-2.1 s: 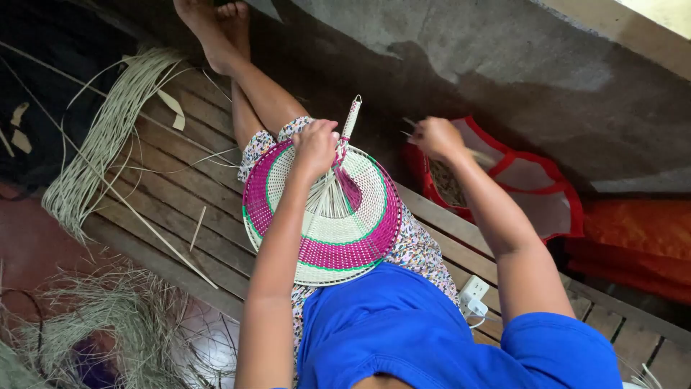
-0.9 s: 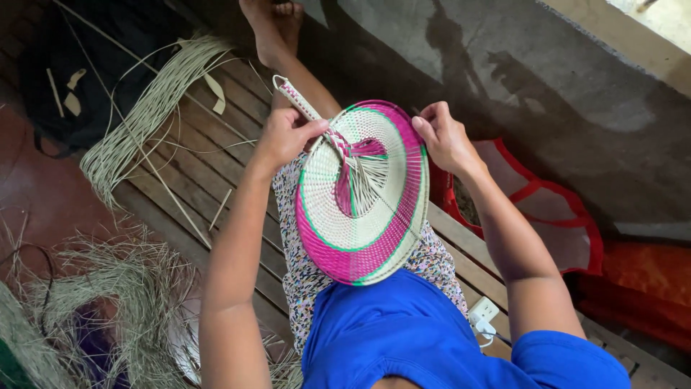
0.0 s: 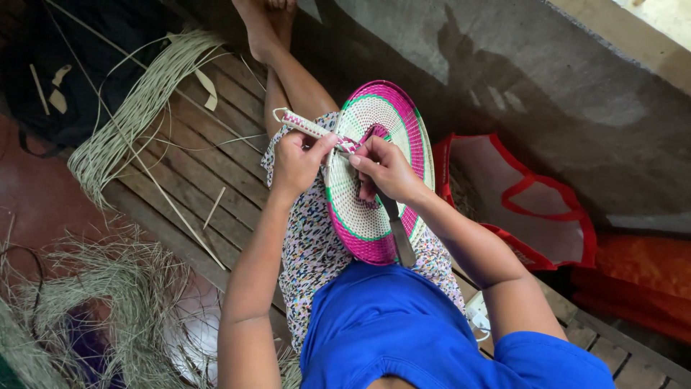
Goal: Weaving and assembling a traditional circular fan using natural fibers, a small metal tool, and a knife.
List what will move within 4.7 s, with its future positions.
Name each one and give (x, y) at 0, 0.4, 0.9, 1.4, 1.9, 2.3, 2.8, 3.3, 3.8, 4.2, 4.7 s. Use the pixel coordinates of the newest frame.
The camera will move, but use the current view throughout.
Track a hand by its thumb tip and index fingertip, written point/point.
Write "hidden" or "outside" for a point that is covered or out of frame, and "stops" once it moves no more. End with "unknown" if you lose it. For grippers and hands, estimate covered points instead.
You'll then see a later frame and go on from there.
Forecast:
round woven fan with magenta and green bands: (378, 171) (379, 173) (382, 173) (384, 175) (362, 158) (306, 164) (302, 207) (335, 205) (336, 202) (336, 201) (331, 206)
knife with dark blade and wooden handle: (393, 214) (396, 215) (397, 217) (399, 218) (399, 207) (421, 195) (457, 180) (454, 185) (452, 147) (448, 137) (476, 167)
left hand: (337, 133)/(327, 147) (340, 136)/(329, 151) (340, 138)/(329, 152) (341, 140)/(330, 154) (311, 127)/(303, 123) (253, 128)/(227, 134) (323, 125)/(295, 132) (359, 145)/(358, 131) (389, 164)/(385, 148) (380, 150)/(380, 146) (371, 150)/(374, 151)
right hand: (353, 158)/(356, 162) (351, 160)/(356, 164) (353, 162)/(357, 165) (354, 163)/(358, 165) (369, 158)/(370, 162) (405, 139)/(410, 146) (432, 123)/(431, 126) (432, 135)/(424, 141) (460, 113)/(444, 107) (455, 109)/(446, 114) (406, 132)/(410, 130)

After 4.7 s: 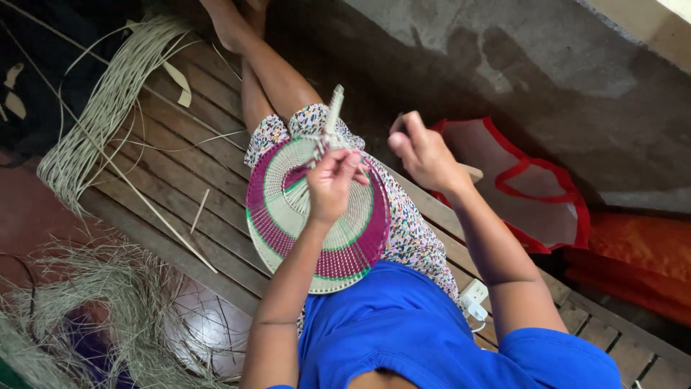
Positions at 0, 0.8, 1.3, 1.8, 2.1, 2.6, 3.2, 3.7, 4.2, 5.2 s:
round woven fan with magenta and green bands: (317, 212) (314, 212) (313, 212) (317, 209) (317, 209) (317, 209) (314, 206) (357, 159) (325, 126) (328, 185)
knife with dark blade and wooden handle: (466, 171) (457, 146) (464, 171) (490, 125) (402, 128) (184, 169) (196, 214) stops
small pale stick-like weaving tool: (200, 211) (200, 211) (200, 211) (200, 211) (200, 211) (200, 211) (208, 199) (199, 178) (194, 186) (186, 202)
left hand: (355, 156)/(359, 156) (389, 177)/(386, 183) (363, 149)/(366, 152) (227, 180)/(222, 179) (252, 191)/(247, 184) (208, 212)/(192, 203) (207, 211)/(199, 206) (196, 188)/(192, 188) (251, 161)/(263, 162) (198, 201)/(181, 212)
right hand: (392, 134)/(397, 131) (376, 143)/(379, 151) (398, 185)/(382, 178) (474, 121)/(491, 124) (380, 95)/(375, 87) (245, 155)/(240, 110) (310, 156)/(319, 116) (365, 105)/(381, 79) (377, 82)/(386, 38) (323, 123)/(322, 102)

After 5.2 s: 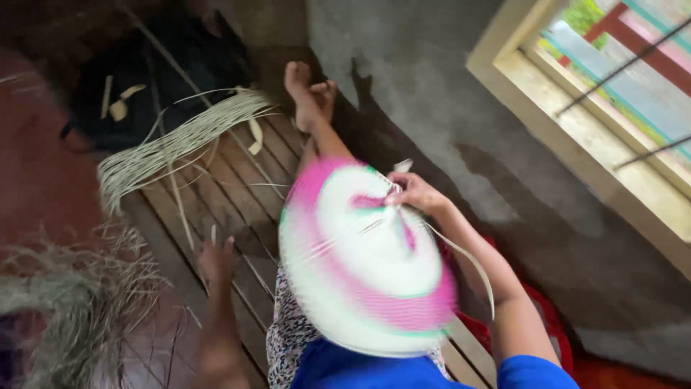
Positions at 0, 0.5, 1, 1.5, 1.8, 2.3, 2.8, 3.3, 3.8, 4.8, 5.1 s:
round woven fan with magenta and green bands: (367, 254) (363, 156) (366, 164) (352, 210) (356, 92) (349, 186) (437, 152) (461, 164) (347, 243) (352, 248) (344, 255)
small pale stick-like weaving tool: (214, 236) (264, 261) (262, 262) (262, 263) (261, 263) (262, 263) (262, 261) (261, 260) (262, 261) (236, 232) (226, 221)
left hand: (231, 237)/(210, 243) (271, 268)/(265, 271) (269, 268)/(264, 273) (270, 269)/(262, 273) (267, 268)/(262, 273) (270, 269)/(262, 273) (271, 267)/(263, 271) (268, 267)/(260, 271) (271, 268)/(261, 272) (259, 264)/(254, 266) (226, 231)/(231, 229)
right hand: (381, 203)/(382, 189) (382, 129)/(407, 106) (364, 137)/(360, 108) (361, 178)/(359, 148) (381, 98)/(381, 66) (346, 164)/(349, 122) (363, 126)/(357, 113) (354, 170)/(357, 163) (349, 191)/(355, 173) (349, 209)/(357, 187) (346, 208)/(351, 175)

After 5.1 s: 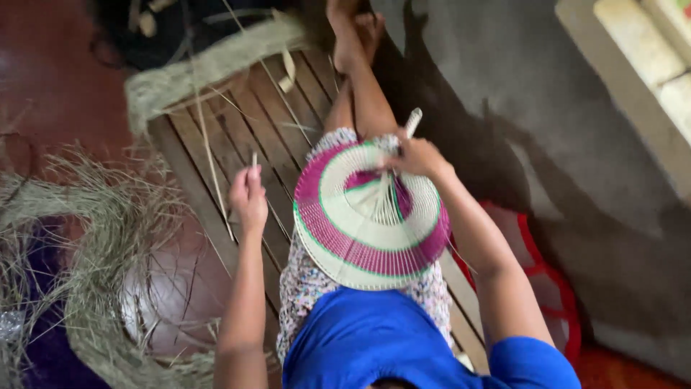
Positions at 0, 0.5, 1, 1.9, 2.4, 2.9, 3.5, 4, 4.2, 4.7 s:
round woven fan with magenta and green bands: (371, 213) (385, 214) (386, 209) (416, 242) (425, 230) (429, 220) (429, 217) (431, 211) (428, 213) (425, 215)
small pale stick-like weaving tool: (255, 161) hidden hidden (482, 182) (489, 173) (491, 175) hidden hidden hidden hidden
left hand: (255, 172)/(260, 170) (397, 180)/(400, 180) (415, 212)/(413, 212) (350, 210)/(347, 203) (438, 179)/(432, 182) (429, 211)/(428, 213) (422, 178)/(420, 182) (421, 177)/(421, 177) (413, 176)/(413, 176) (406, 178)/(407, 178)
right hand: (381, 164)/(391, 128) (406, 174)/(408, 169) (421, 217)/(423, 202) (468, 188)/(469, 179) (474, 181)/(476, 176) (475, 178)/(478, 175) (482, 176)/(492, 158) (464, 180)/(460, 176) stops

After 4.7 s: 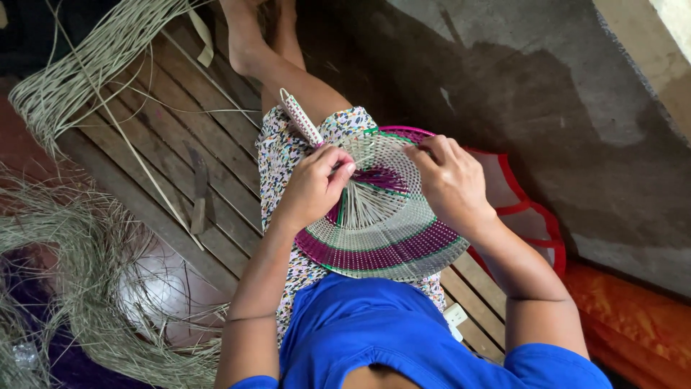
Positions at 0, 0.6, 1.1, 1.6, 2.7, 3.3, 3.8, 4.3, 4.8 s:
small pale stick-like weaving tool: hidden hidden hidden hidden hidden hidden (406, 152) (378, 158) (363, 148)
left hand: (351, 165)/(352, 164) (352, 166)/(350, 166) (370, 195)/(369, 202) (353, 157)/(348, 159) (358, 144)/(353, 148) (363, 144)/(357, 146) (356, 145)/(351, 147) (365, 145)/(358, 145) (359, 151)/(358, 143)
right hand: (422, 156)/(409, 152) (414, 149)/(409, 150) (403, 145)/(397, 147) (387, 144)/(390, 148) (394, 146)/(397, 148) (415, 148)/(416, 147) (405, 166)/(411, 148) (391, 162)/(390, 148) (381, 154)/(386, 142)

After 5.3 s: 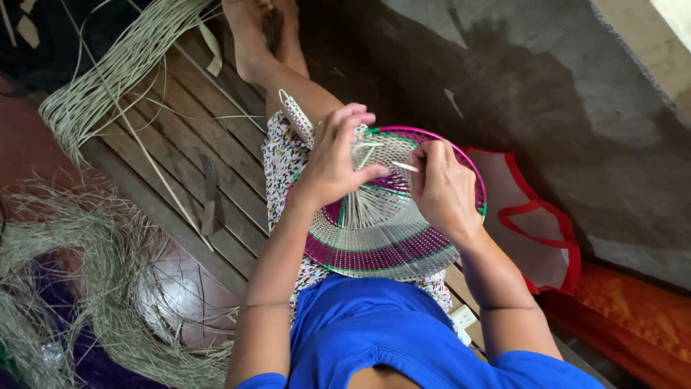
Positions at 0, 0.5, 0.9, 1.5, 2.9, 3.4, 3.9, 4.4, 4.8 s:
small pale stick-like weaving tool: (405, 166) (510, 182) (536, 189) (387, 169) hidden (387, 171) (379, 169) (464, 123) (556, 104)
left hand: (391, 170)/(372, 124) (381, 184)/(379, 125) (374, 151)/(378, 124) (362, 152)/(372, 140) (386, 160)/(366, 120) (388, 163)/(368, 120) (385, 160)/(369, 119) (387, 162)/(365, 117) (398, 153)/(360, 115)
right hand: (415, 167)/(421, 158) (512, 171)/(517, 173) (536, 178)/(544, 180) (401, 166)/(405, 149) (516, 157)/(518, 152) (407, 155)/(398, 141) (394, 145)/(393, 146) (491, 126)/(491, 121) (555, 106)/(565, 106)

